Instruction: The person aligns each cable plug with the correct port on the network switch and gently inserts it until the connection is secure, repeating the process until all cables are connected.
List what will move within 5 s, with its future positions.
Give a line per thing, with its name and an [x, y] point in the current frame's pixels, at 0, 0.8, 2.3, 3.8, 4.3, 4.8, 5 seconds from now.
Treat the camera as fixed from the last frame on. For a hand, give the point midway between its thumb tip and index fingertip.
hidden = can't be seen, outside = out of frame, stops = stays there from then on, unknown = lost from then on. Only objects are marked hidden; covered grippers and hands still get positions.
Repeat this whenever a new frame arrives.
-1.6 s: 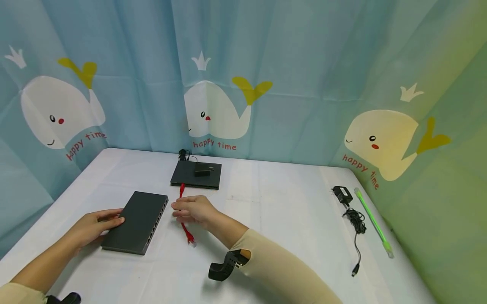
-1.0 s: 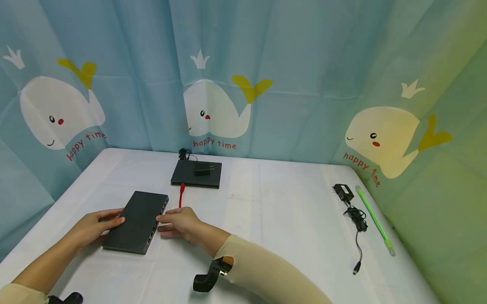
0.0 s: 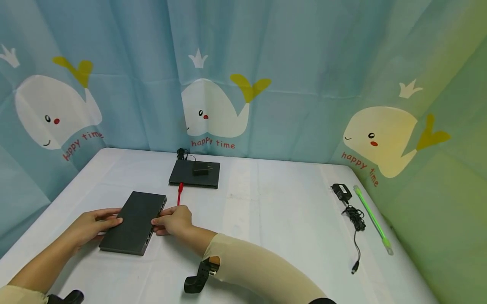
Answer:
black network switch: [134, 222] [138, 222] [169, 216] [207, 216] [216, 215] [224, 216] [226, 217]
left hand: [130, 214] [132, 213] [165, 209] [203, 209] [212, 209] [219, 210] [221, 211]
right hand: [164, 219] [167, 218] [198, 211] [234, 211] [243, 212] [250, 213] [252, 213]

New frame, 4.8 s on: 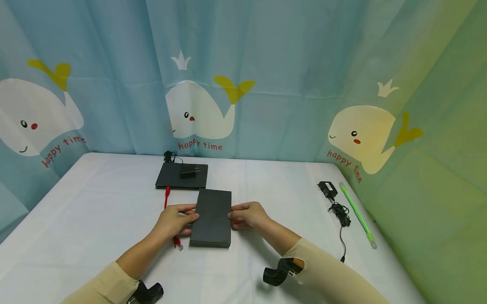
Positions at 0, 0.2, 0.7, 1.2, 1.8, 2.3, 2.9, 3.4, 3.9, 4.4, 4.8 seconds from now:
black network switch: [212, 218] [214, 219] [219, 219] [225, 219] [230, 218] [232, 216] [233, 207] stops
left hand: [207, 212] [208, 213] [214, 215] [220, 215] [224, 214] [227, 212] [229, 204] [228, 206] [228, 213] [228, 212] [228, 207]
right hand: [238, 213] [240, 214] [246, 215] [252, 214] [256, 215] [258, 213] [258, 205] [260, 199] [256, 182] [256, 185] [262, 187]

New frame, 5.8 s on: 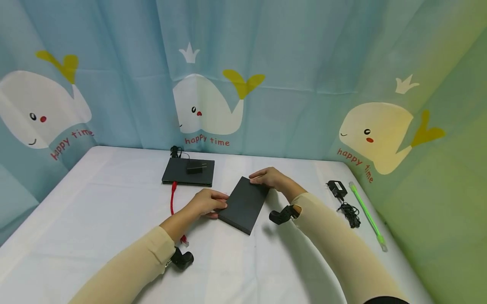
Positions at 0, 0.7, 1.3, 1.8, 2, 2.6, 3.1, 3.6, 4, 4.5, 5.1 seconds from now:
black network switch: [244, 204] [245, 204] [245, 204] [245, 203] [246, 203] [245, 203] [245, 203] [245, 201] [245, 201] [245, 200] [246, 193]
left hand: [237, 202] [234, 211] [233, 209] [231, 202] [231, 199] [230, 205] [230, 206] [230, 195] [231, 191] [232, 194] [234, 188]
right hand: [259, 179] [258, 180] [258, 180] [266, 182] [268, 184] [269, 185] [270, 185] [275, 192] [277, 197] [279, 200] [279, 194]

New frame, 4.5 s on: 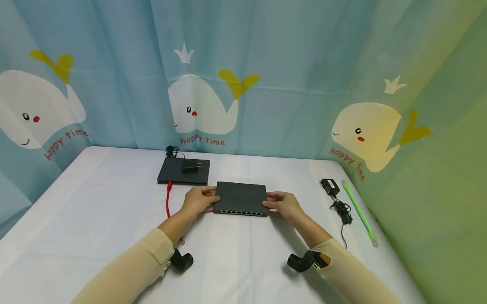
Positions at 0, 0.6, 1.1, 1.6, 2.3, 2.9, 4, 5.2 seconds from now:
black power adapter with bundled cord: [342, 211] [342, 211] [342, 211] [342, 211] [342, 211] [342, 212] [338, 213] [326, 207]
right hand: [274, 198] [273, 192] [282, 194] [329, 208] [357, 241] [352, 244] [332, 236] [309, 221]

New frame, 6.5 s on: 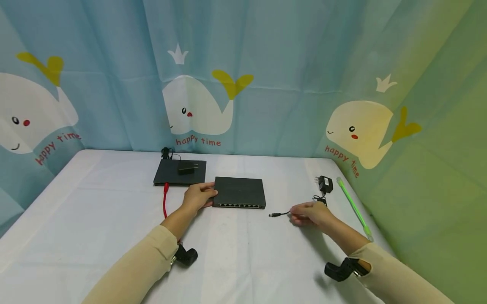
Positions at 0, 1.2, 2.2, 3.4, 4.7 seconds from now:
black power adapter with bundled cord: [320, 200] [321, 202] [320, 203] [310, 208] [305, 212]
right hand: [300, 210] [286, 215] [286, 214] [274, 218] [271, 212]

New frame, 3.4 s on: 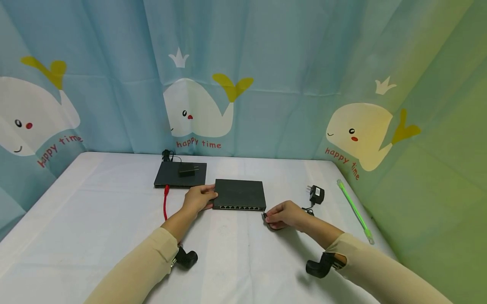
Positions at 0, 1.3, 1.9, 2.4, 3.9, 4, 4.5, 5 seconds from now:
black power adapter with bundled cord: [310, 210] [306, 214] [306, 215] [306, 215] [303, 221] stops
right hand: [274, 220] [271, 215] [273, 212] [273, 213] [286, 198] [292, 192] [329, 172] [351, 179]

